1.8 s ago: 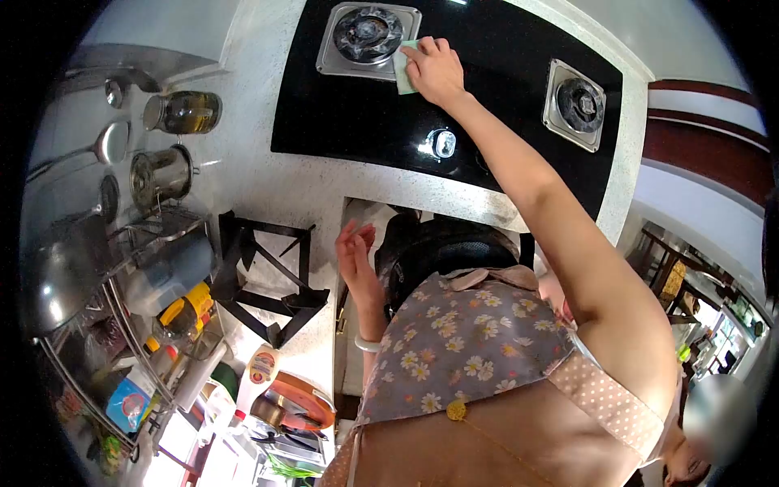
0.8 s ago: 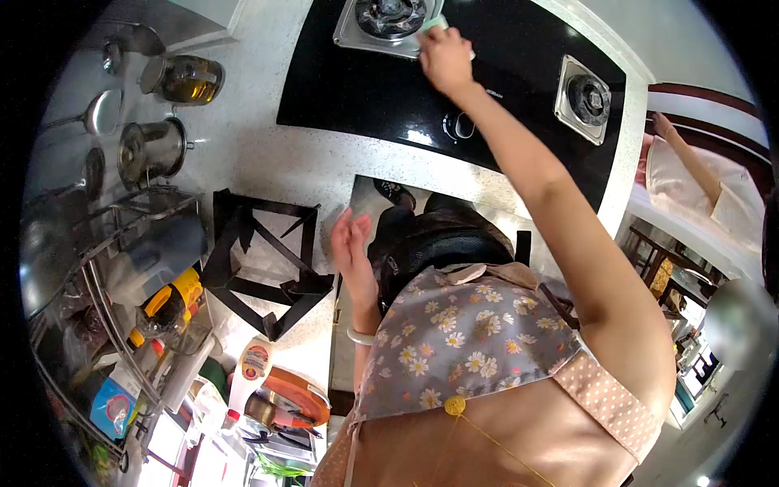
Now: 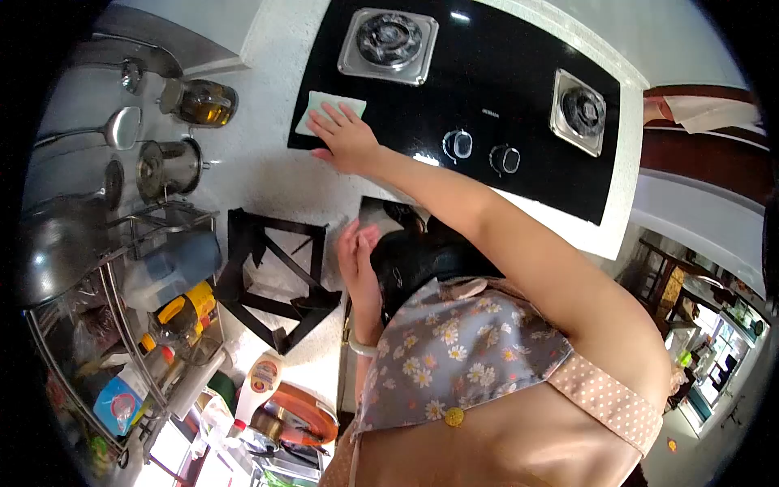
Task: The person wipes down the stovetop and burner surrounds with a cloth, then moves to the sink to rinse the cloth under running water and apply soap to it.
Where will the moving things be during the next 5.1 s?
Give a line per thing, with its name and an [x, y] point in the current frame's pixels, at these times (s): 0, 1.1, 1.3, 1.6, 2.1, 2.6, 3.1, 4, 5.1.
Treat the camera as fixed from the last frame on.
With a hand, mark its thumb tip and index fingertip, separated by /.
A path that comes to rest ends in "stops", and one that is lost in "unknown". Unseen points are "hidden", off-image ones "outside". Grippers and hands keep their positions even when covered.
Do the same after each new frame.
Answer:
light green cleaning cloth: [327, 113] [390, 5] [426, 16] [380, 8] [478, 45] [513, 41] [503, 58] [432, 15] [395, 9]
left hand: [361, 237]/[358, 220] [341, 237]/[337, 225] [348, 229]/[346, 217] [349, 230]/[349, 219] [379, 205]/[379, 192] [447, 202]/[442, 188] [453, 207]/[442, 196] [429, 166]/[410, 146] [437, 178]/[407, 148]
right hand: [314, 155]/[308, 120] [399, 12]/[383, 6] [428, 17]/[416, 11] [389, 8]/[378, 6] [479, 41]/[468, 37] [533, 29]/[511, 24] [510, 63]/[513, 47] [431, 33]/[416, 26] [410, 22]/[403, 18]

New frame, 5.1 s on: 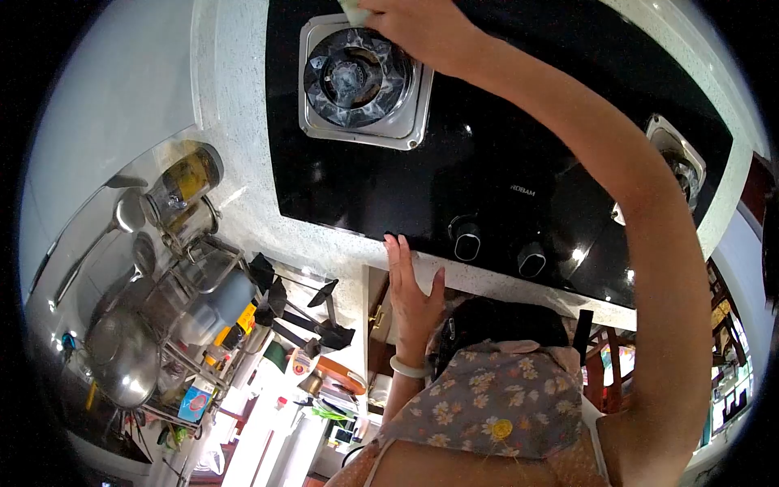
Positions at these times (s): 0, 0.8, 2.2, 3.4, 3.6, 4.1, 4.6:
light green cleaning cloth: [355, 11] [337, 13] [455, 27] [491, 164] [471, 161] [432, 156] [444, 129]
right hand: [388, 30]/[377, 22] [368, 15]/[368, 16] [467, 46]/[452, 29] [517, 149]/[484, 115] [474, 63]/[475, 39] [438, 180]/[417, 156] [445, 148]/[423, 126]

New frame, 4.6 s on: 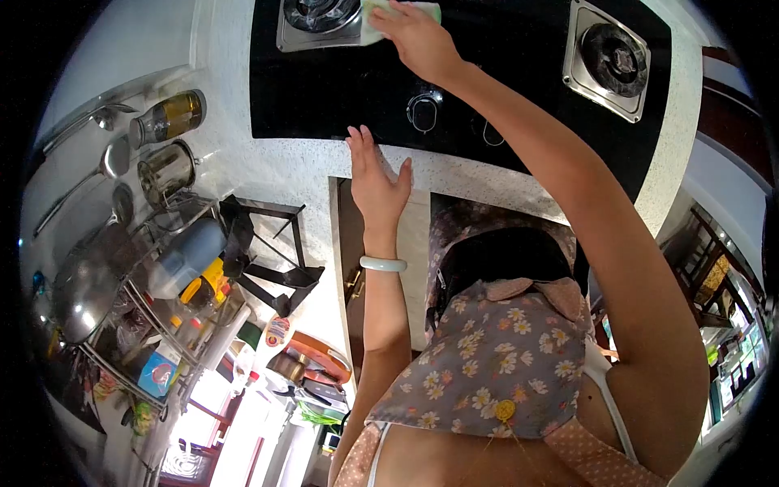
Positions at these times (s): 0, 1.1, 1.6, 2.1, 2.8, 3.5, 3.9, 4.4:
light green cleaning cloth: [389, 18] [338, 42] [367, 26] [320, 46] [279, 47] [361, 56] [393, 47] [247, 30]
right hand: [392, 33]/[373, 18] [337, 39]/[338, 36] [374, 14]/[373, 14] [338, 47]/[332, 38] [291, 47]/[294, 47] [373, 32]/[362, 30] [402, 78]/[386, 55] [275, 36]/[275, 31]

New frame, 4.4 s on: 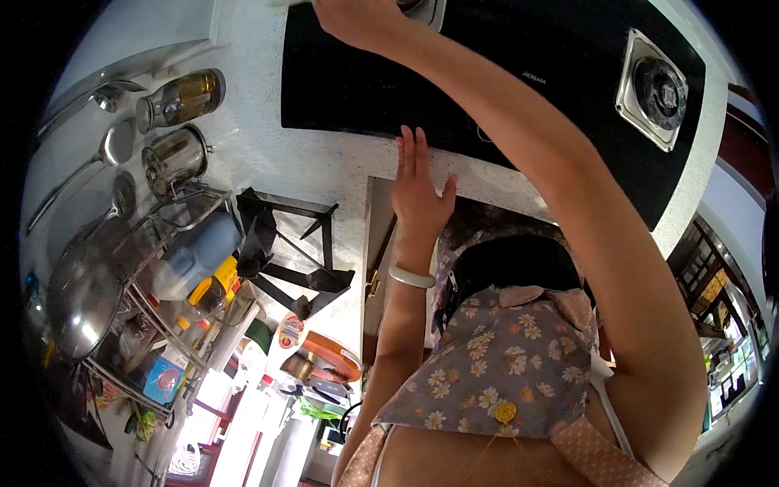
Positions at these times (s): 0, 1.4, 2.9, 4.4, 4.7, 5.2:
light green cleaning cloth: [292, 2] [277, 58] [337, 50] outside outside [410, 31]
left hand: [452, 175]/[420, 128] [282, 67]/[274, 60] [339, 37]/[343, 35] outside outside [399, 42]/[413, 30]
right hand: [326, 14]/[325, 8] [474, 51]/[461, 32] [505, 36]/[497, 16] [501, 37]/[489, 17] [504, 37]/[489, 16] [499, 33]/[489, 17]

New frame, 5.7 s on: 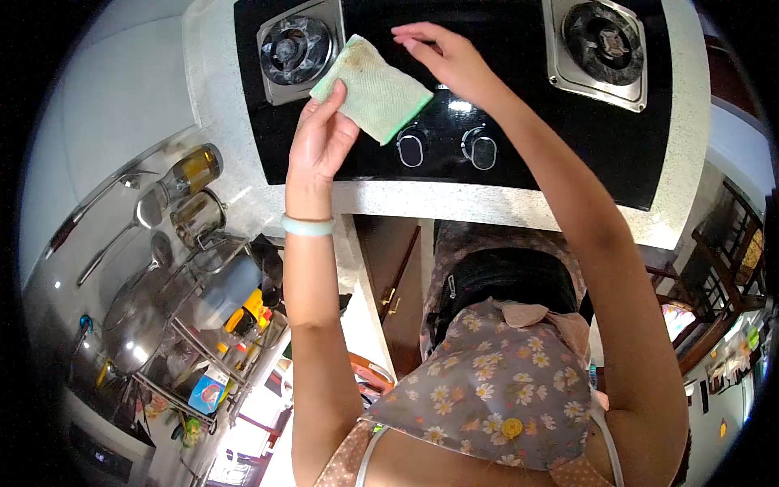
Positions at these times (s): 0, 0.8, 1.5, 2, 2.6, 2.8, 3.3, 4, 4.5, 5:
light green cleaning cloth: [374, 89] [460, 33] [524, 5] [524, 22] [539, 66] [564, 95] [610, 106] [549, 80] [616, 104] [575, 89]
left hand: [336, 81]/[349, 64] [488, 100]/[466, 65] [469, 118]/[447, 83] [454, 124]/[432, 89] [494, 133]/[476, 95] [512, 134]/[493, 92] [535, 131]/[516, 89] [534, 149]/[510, 100] [528, 149]/[513, 100] [523, 148]/[514, 101]
right hand: [403, 45]/[394, 34] outside [561, 17]/[566, 9] [557, 31]/[557, 23] [564, 88]/[564, 72] [588, 107]/[586, 91] [629, 114]/[628, 104] [566, 106]/[565, 86] [634, 118]/[634, 105] [597, 112]/[601, 90]

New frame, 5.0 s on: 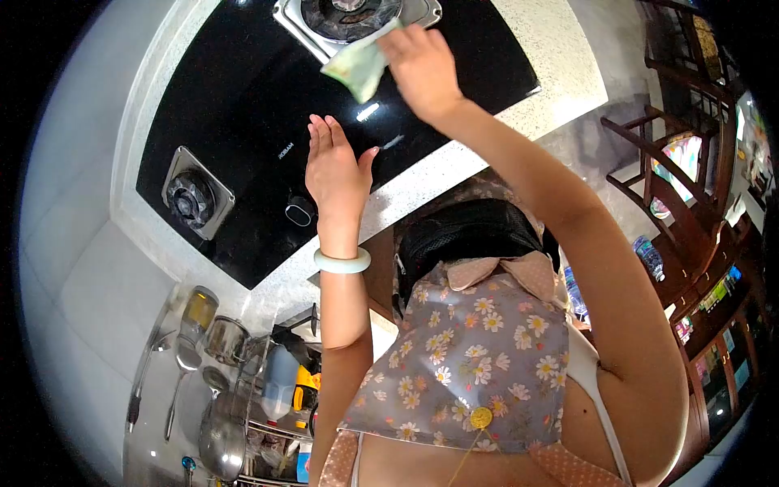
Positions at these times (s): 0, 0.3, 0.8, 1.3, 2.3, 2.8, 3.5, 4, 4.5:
light green cleaning cloth: [360, 63] [325, 78] [438, 28] outside [332, 59] [329, 68] [399, 60] [407, 46] [408, 27]
left hand: [368, 145]/[328, 119] [363, 145]/[325, 121] [388, 63]/[385, 53] [463, 70]/[437, 57] [378, 93]/[337, 85] [378, 105]/[335, 100] [359, 117]/[332, 114] [351, 75]/[327, 84] [351, 80]/[327, 88]
right hand: [397, 59]/[383, 40] [355, 80]/[350, 65] [461, 36]/[432, 41] outside [351, 64]/[349, 57] [345, 61]/[337, 62] [414, 63]/[393, 63] [419, 59]/[402, 51] [414, 34]/[401, 19]

